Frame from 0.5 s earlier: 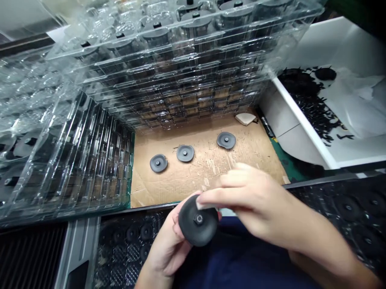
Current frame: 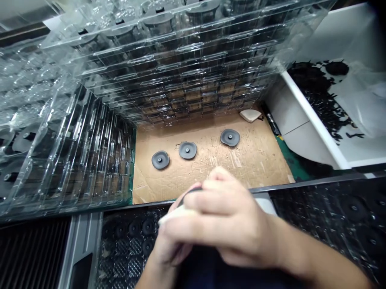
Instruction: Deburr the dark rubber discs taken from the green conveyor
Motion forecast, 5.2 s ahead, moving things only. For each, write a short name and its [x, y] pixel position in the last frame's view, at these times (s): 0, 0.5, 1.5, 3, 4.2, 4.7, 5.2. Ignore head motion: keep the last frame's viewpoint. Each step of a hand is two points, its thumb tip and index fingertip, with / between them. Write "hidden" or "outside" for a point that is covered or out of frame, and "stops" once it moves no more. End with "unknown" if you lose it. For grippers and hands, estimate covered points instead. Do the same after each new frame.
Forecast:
dark rubber disc: [190, 208] [176, 194] [195, 211] hidden [201, 208] [209, 214] [218, 221]
white wedge-shaped pad: [169, 217] [216, 209] [199, 227] hidden [222, 200] [209, 202] [211, 175]
right hand: [203, 213]/[175, 224] [216, 202]/[203, 196] [207, 230]/[187, 230] [253, 199]/[222, 207] [226, 211]/[205, 200] [213, 212]/[199, 223] [224, 177]/[213, 174]

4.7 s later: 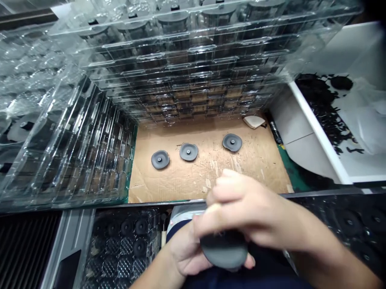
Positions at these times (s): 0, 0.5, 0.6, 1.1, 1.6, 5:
dark rubber disc: [211, 222] [220, 229] [217, 230] [216, 237] [216, 267] hidden
white wedge-shaped pad: [212, 209] [212, 179] stops
right hand: [216, 220]/[200, 230] [225, 182]/[214, 178] [230, 187]/[218, 187] [241, 209]/[234, 206] [229, 286]/[217, 271] [287, 67]/[290, 64]

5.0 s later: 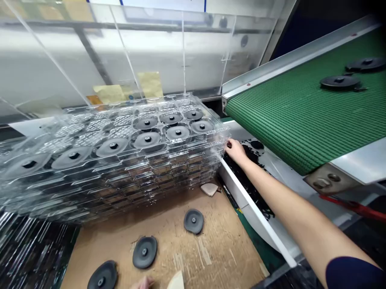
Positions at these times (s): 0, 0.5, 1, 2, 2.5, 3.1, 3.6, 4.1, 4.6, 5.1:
white wedge-shaped pad: [176, 282] [176, 282] [176, 282] [176, 282] outside hidden outside outside outside hidden
dark rubber disc: [229, 145] [234, 146] [256, 255] outside outside outside outside hidden outside outside
right hand: [222, 144]/[223, 141] [227, 144]/[228, 139] [258, 247]/[246, 229] outside outside unknown

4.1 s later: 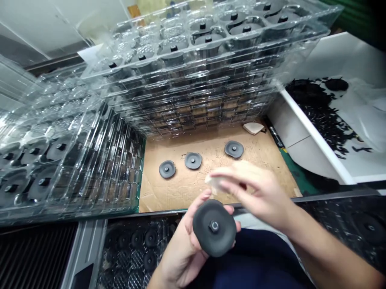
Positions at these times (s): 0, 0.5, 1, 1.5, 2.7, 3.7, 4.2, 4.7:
white wedge-shaped pad: [217, 183] [228, 189] [173, 215] [200, 187] hidden [206, 234] [205, 195] [208, 184]
dark rubber disc: [214, 227] [198, 211] [193, 205] [199, 224] [206, 221] [195, 210] [201, 214] [208, 219]
left hand: [201, 238]/[209, 194] [179, 219]/[193, 189] [192, 234]/[194, 193] [180, 235]/[201, 199] [198, 223]/[202, 194] [199, 222]/[192, 190] unknown
right hand: [223, 186]/[209, 184] [226, 191]/[216, 185] [194, 227]/[176, 220] [213, 192]/[196, 194] [226, 220]/[201, 216] [203, 228]/[186, 228] [223, 213]/[204, 210] [219, 186]/[202, 188]

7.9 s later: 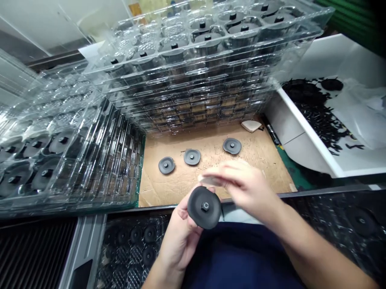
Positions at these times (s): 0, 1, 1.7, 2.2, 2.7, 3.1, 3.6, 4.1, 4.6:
white wedge-shaped pad: [209, 180] [181, 212] [247, 191] [237, 196] [212, 190] [222, 181] [187, 201] [221, 200] [222, 184]
dark rubber disc: [204, 207] [198, 206] [206, 204] [197, 203] [197, 207] [194, 199] [198, 194] [204, 206] [212, 223]
left hand: [201, 215]/[202, 188] [199, 201]/[199, 184] [210, 210]/[202, 182] [202, 210]/[195, 180] [200, 211]/[194, 185] [187, 198]/[190, 180] [199, 200]/[196, 180] [206, 216]/[199, 183] [215, 223]/[227, 208]
right hand: [218, 181]/[201, 183] [198, 221]/[179, 213] [242, 193]/[228, 176] [243, 192]/[232, 186] [221, 197]/[199, 192] [221, 179]/[213, 178] [203, 201]/[187, 194] [223, 201]/[205, 198] [215, 193]/[199, 199]

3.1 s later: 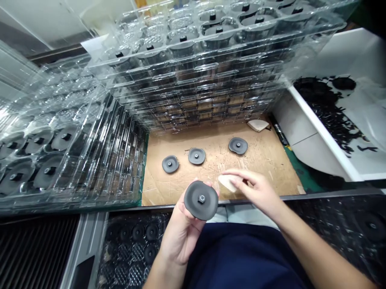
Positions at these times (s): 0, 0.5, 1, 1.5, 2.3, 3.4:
white wedge-shaped pad: [229, 182] [199, 204] [234, 203] [231, 185] [228, 172] [228, 172]
dark rubber disc: [201, 200] [206, 195] [213, 208] [222, 227] [215, 207] [233, 244]
left hand: [195, 199]/[196, 180] [207, 201]/[202, 180] [215, 219]/[207, 183] [226, 227]/[237, 211] [213, 220]/[191, 178] [245, 269]/[201, 190]
right hand: [228, 180]/[219, 178] [215, 204]/[197, 196] [235, 204]/[216, 201] [226, 195]/[209, 201] [232, 185]/[222, 186] [244, 256]/[240, 249]

